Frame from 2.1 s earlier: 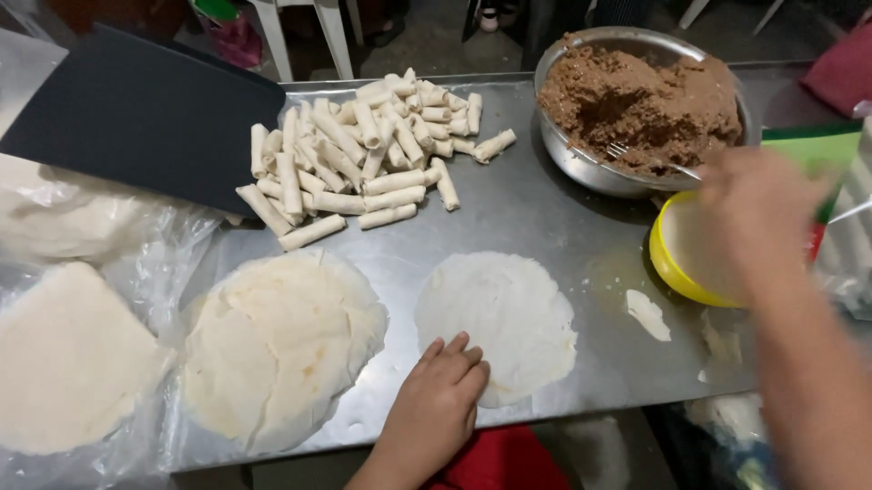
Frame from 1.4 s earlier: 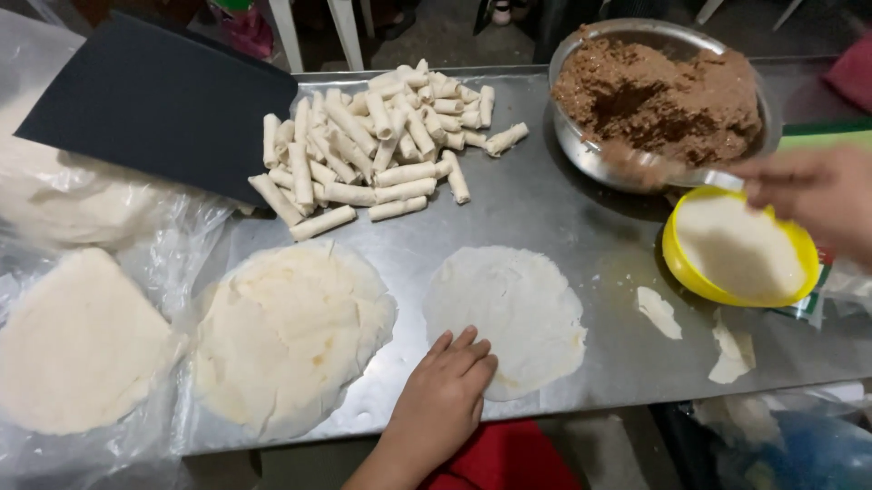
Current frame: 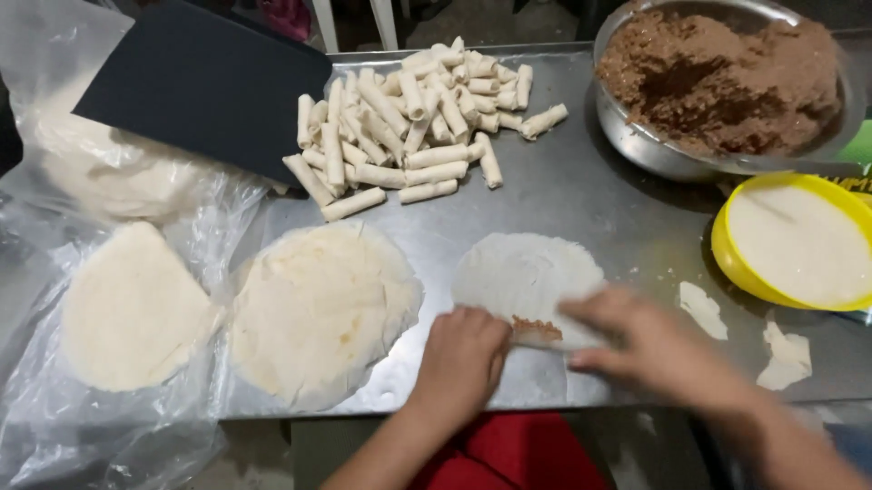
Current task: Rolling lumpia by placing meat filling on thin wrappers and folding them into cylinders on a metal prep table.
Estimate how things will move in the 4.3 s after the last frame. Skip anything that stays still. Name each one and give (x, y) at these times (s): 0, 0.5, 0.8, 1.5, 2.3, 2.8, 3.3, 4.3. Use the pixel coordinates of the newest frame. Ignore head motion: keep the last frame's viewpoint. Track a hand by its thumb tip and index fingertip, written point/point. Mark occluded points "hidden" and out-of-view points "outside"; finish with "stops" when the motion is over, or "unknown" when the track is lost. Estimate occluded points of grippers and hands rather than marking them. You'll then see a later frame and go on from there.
thin round lumpia wrapper: (529, 293) (536, 285) (536, 288) (541, 280) (515, 341) (517, 335) (520, 321) (520, 297)
left hand: (502, 337)/(499, 340) (515, 324)/(509, 333) (472, 332)/(486, 321) (532, 341)/(559, 321) (524, 421)/(538, 380) (489, 351)/(495, 350) (514, 357)/(518, 350) (490, 307)/(507, 299)
right hand: (587, 333)/(581, 294) (544, 326)/(535, 321) (551, 339)/(527, 304) (730, 287)/(752, 233) (531, 313)/(515, 275) (544, 360)/(538, 350) (529, 353)/(522, 341) (551, 316)/(527, 284)

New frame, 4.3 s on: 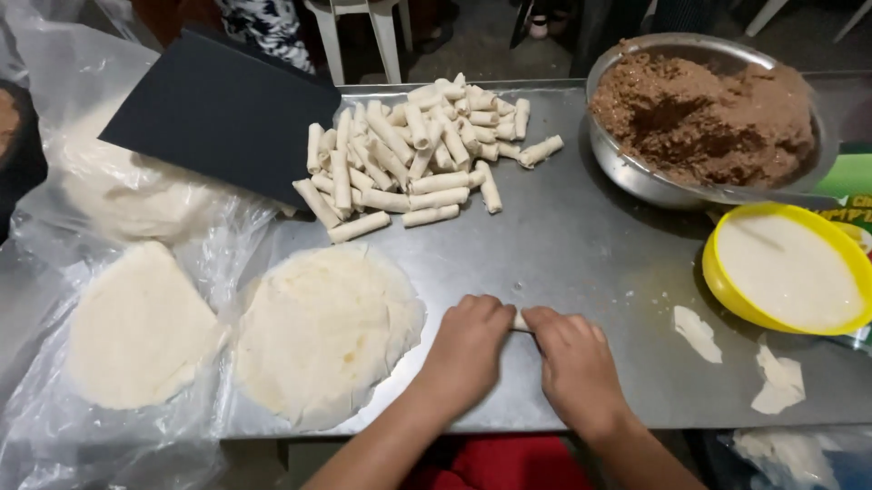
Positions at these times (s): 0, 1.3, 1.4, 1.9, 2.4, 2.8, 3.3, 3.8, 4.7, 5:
metal fork: (770, 197) (770, 197) (770, 197) (770, 197) (770, 197) (770, 197) (770, 197) (770, 197) (770, 197) (733, 193)
thin round lumpia wrapper: (327, 333) (327, 333) (325, 323) (521, 334) (557, 350) (566, 362) (546, 388) (580, 342) (544, 309) (547, 309)
torn lumpia wrapper piece: hidden hidden hidden hidden hidden hidden hidden (443, 279) (298, 239) (298, 239)
left hand: (490, 329)/(506, 322) (384, 320)/(356, 285) (372, 346)/(361, 342) (477, 312)/(469, 277) (546, 338)/(553, 320) (533, 329)/(551, 321) (537, 336)/(544, 343) (409, 271)/(420, 275) (484, 367)/(524, 352) (563, 341)/(553, 287)
right hand: (549, 339)/(526, 308) (530, 331)/(526, 309) (523, 334)/(520, 315) (577, 331)/(576, 294) (560, 358)/(576, 314) (584, 350)/(579, 330) (583, 352)/(578, 340) (643, 342)/(660, 349) (618, 387)/(594, 339) (760, 194)/(750, 176)

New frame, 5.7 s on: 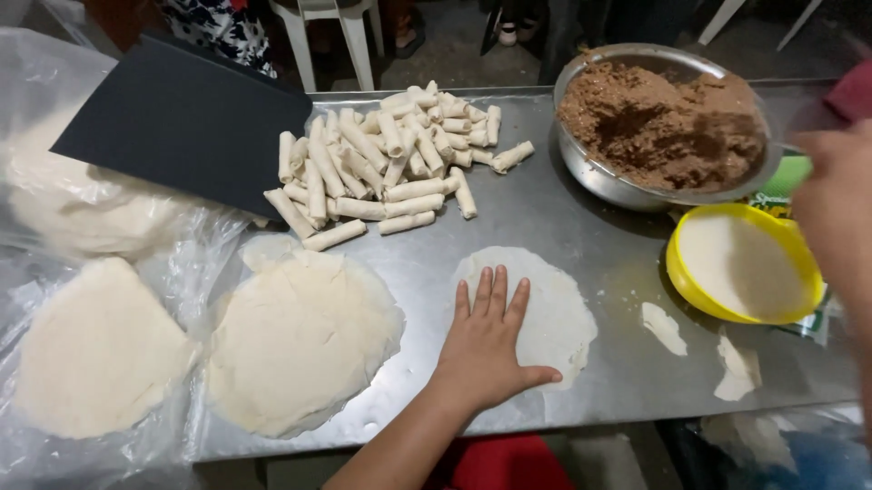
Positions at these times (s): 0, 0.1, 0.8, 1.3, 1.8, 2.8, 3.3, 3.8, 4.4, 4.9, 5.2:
metal fork: (774, 143) (727, 160) (568, 352) (587, 360) (707, 185) (676, 196) (735, 209) stops
thin round lumpia wrapper: (531, 316) (531, 316) (531, 316) (531, 316) (531, 316) (531, 316) (521, 297) (518, 290) (522, 295) (514, 356) (501, 357)
left hand: (562, 376)/(526, 281) (561, 376)/(521, 279) (510, 382)/(497, 317) (508, 387)/(487, 329) (480, 395)/(485, 345) (476, 369)/(480, 370) (495, 318)/(499, 321) (462, 326)/(471, 323) (508, 360)/(532, 333) (513, 421)/(528, 391) (512, 446)/(528, 396)
right hand: (805, 187)/(778, 144) (770, 194)/(741, 158) (636, 374)/(599, 351) (649, 373)/(620, 358) (749, 213)/(713, 183) (698, 216)/(692, 206) (539, 331)/(525, 315) (545, 348)/(517, 312) (592, 327)/(587, 276) (568, 361)/(555, 319) (504, 341)/(485, 304)

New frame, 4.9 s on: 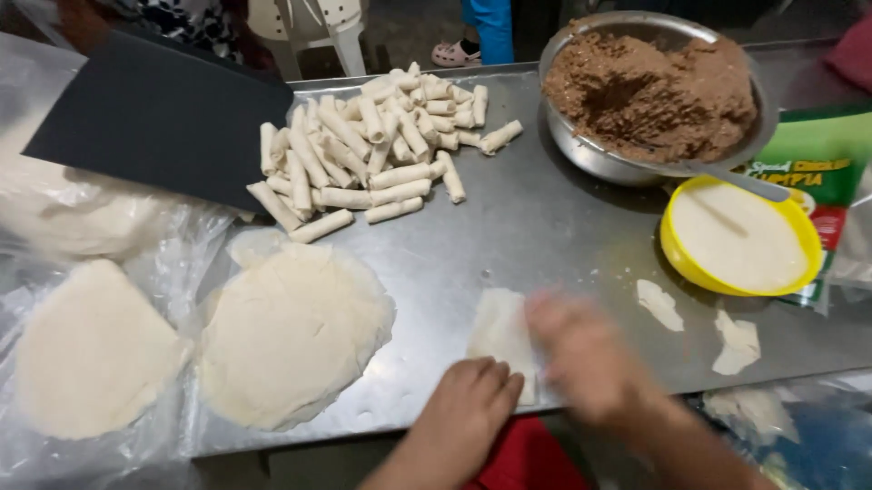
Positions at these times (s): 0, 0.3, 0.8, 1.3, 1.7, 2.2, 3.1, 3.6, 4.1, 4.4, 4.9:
thin round lumpia wrapper: (503, 338) (491, 339) (502, 329) (506, 324) (500, 305) (506, 308) (520, 313) (340, 153) hidden hidden hidden
torn lumpia wrapper piece: (259, 249) (259, 249) (259, 249) (259, 249) (259, 249) (259, 249) (259, 249) (259, 249) (428, 381) (511, 330) (552, 310)
thin round lumpia wrapper: hidden hidden hidden hidden hidden hidden hidden hidden (276, 339) (276, 339) (298, 321)
left hand: (504, 402)/(518, 372) (504, 427)/(518, 377) (486, 354)/(492, 345) (484, 344)/(499, 330) (476, 313)/(484, 316) (512, 317)/(515, 312) (516, 312)/(524, 289) (356, 221)/(360, 174) (419, 345)/(438, 340) (387, 292)/(372, 251) (337, 331)/(346, 317)
right hand: (559, 340)/(545, 299) (494, 323)/(475, 288) (519, 362)/(512, 347) (520, 347)/(519, 326) (544, 335)/(515, 304) (579, 310)/(562, 263) (532, 333)/(531, 306) (529, 328)/(532, 291) (482, 388)/(492, 303) (549, 327)/(538, 324) (619, 336)/(595, 321)

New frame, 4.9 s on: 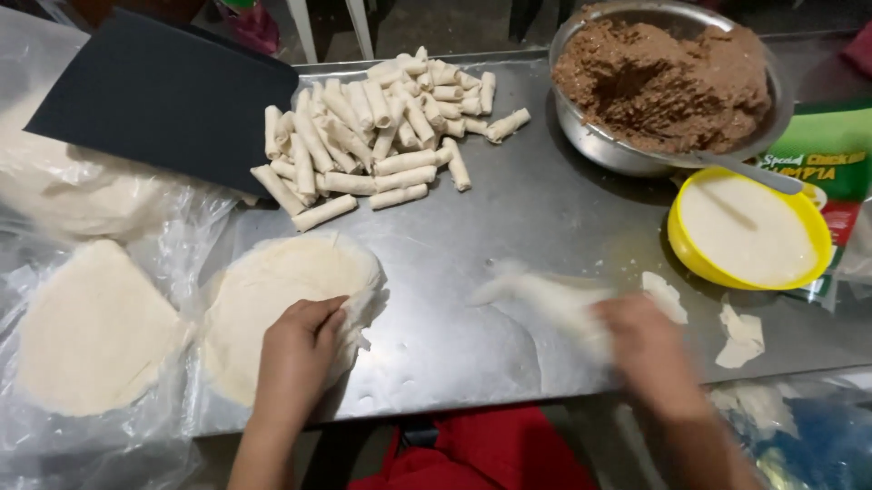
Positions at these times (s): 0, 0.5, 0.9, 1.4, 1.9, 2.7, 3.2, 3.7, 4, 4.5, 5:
metal fork: (736, 166) (736, 166) (736, 166) (736, 166) (736, 166) (736, 166) (706, 159) (744, 149) (575, 337) (586, 339) (656, 151)
torn lumpia wrapper piece: (556, 302) (673, 288) (681, 297) (704, 312) stops
thin round lumpia wrapper: (300, 306) (375, 323) (404, 320) (440, 317) (532, 354) (525, 323) stops
crumpled lumpia wrapper: hidden hidden hidden hidden (455, 361) (347, 217) stops
left hand: (340, 318)/(348, 304) (407, 311)/(416, 304) (430, 323)/(435, 306) (475, 340)/(484, 337) (423, 313)/(432, 309) (487, 291)/(496, 273) (556, 367)/(528, 281) (559, 367)/(520, 271) (541, 369)/(483, 261) (520, 377)/(464, 278) (518, 380)/(473, 281)
right hand: (622, 330)/(598, 314) (646, 314)/(650, 288) (729, 326)/(726, 310) (509, 361)/(506, 322) (562, 355)/(579, 343) (561, 297)/(560, 265) (760, 166)/(739, 159) (792, 154)/(764, 144) (638, 356)/(607, 340) (641, 368)/(598, 349) (699, 170)/(674, 166)

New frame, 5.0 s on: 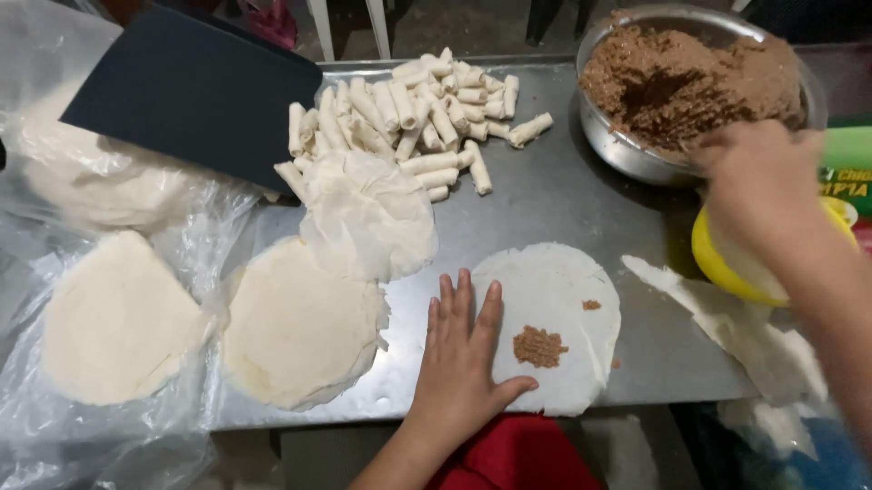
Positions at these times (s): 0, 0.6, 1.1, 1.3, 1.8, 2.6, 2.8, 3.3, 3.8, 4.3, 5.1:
metal fork: (688, 157) (733, 168) stops
thin round lumpia wrapper: (545, 327) (545, 327) (563, 330) (567, 303) (576, 316) (577, 313) (556, 306) (564, 318) (535, 340) (540, 356) (542, 321)
left hand: (536, 384)/(496, 283) (535, 381)/(501, 286) (532, 387)/(532, 394) (536, 311)/(520, 311) (541, 352)/(554, 314) (532, 376)/(539, 325) (512, 362)/(533, 352) (542, 396)/(553, 361) (533, 410)/(547, 387) (501, 409)/(522, 378) (513, 359)/(526, 339)
right hand: (730, 177)/(703, 173) (652, 385)/(629, 364) (559, 423)/(594, 327) (585, 341)/(587, 303) (559, 382)/(555, 353) (605, 366)/(603, 334) (589, 389)/(542, 354) (648, 322)/(630, 266) (539, 348)/(519, 305) (566, 392)/(557, 339) (545, 342)/(547, 331)

